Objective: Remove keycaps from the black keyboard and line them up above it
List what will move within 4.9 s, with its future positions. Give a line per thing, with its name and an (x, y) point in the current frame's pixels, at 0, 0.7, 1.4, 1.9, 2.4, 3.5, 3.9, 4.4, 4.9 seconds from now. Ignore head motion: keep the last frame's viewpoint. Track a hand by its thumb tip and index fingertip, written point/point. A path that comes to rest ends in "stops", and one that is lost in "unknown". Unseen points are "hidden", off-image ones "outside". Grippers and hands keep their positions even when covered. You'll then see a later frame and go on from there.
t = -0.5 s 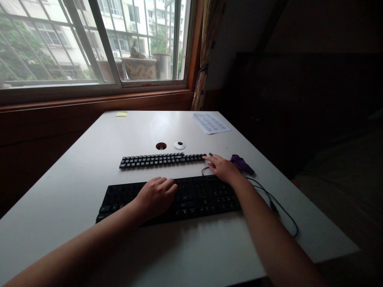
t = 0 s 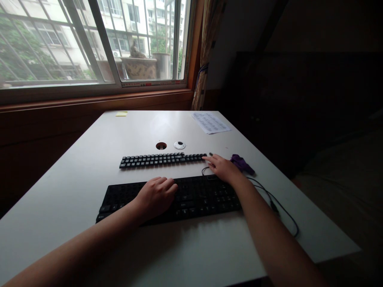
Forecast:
wire keycap puller with dark handle: hidden (228, 162) (231, 179) (229, 179) (229, 178) (231, 180) (229, 177) (229, 178) (230, 180)
right hand: (210, 164)/(203, 158) (227, 151)/(222, 159) (218, 168)/(226, 179) (224, 167)/(227, 178) (225, 165)/(226, 176) (219, 169)/(227, 180) (226, 162)/(227, 175) (229, 159)/(228, 174) (218, 170)/(228, 181)

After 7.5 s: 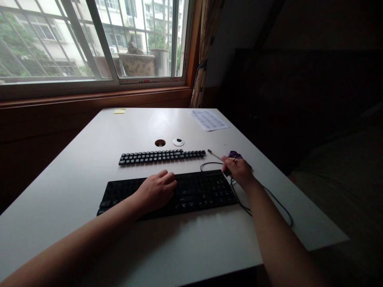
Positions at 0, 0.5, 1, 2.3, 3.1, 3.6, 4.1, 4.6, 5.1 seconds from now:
wire keycap puller with dark handle: (227, 172) (227, 171) (227, 172) (191, 174) (195, 180) (197, 177) (192, 181) stops
left hand: (171, 189)/(172, 189) (171, 189)/(171, 189) (171, 189)/(171, 190) (177, 186)/(180, 175) (172, 184)/(178, 182) (173, 185)/(178, 182) (178, 187)/(179, 183) (177, 186)/(175, 185) (176, 185)/(175, 183)
right hand: (224, 158)/(224, 171) (226, 155)/(226, 169) (224, 156)/(225, 170) (196, 164)/(191, 170) (194, 186)/(189, 181) (197, 181)/(192, 175) (186, 186)/(183, 178) (185, 185)/(177, 178) (184, 183)/(177, 178)

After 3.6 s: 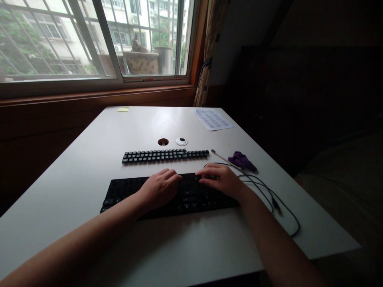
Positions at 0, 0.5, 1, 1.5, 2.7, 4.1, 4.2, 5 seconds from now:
wire keycap puller with dark handle: (200, 177) (196, 181) (196, 184) (196, 183) (194, 181) hidden hidden hidden
black keycap: hidden (185, 181) (183, 181) (183, 181) (183, 178) (211, 156) stops
right hand: (201, 181)/(196, 175) (190, 186)/(186, 179) (189, 185)/(181, 178) (188, 183)/(180, 178) (188, 183)/(181, 176) (214, 157)/(212, 155) stops

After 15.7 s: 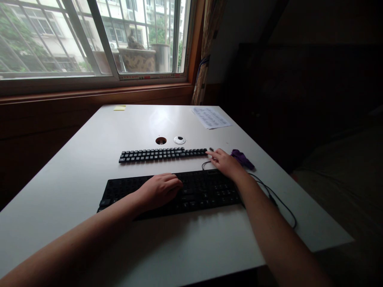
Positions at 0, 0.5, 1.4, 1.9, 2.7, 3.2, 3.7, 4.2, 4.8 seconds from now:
wire keycap puller with dark handle: hidden hidden (243, 175) (248, 186) (240, 189) (233, 189) (235, 182) stops
right hand: (211, 159)/(206, 153) (212, 159)/(206, 151) (247, 158)/(240, 172) (246, 178)/(248, 187) (239, 184)/(241, 190) (236, 194)/(234, 190) (232, 174)/(236, 185) (225, 167)/(232, 178) (229, 170)/(230, 179)

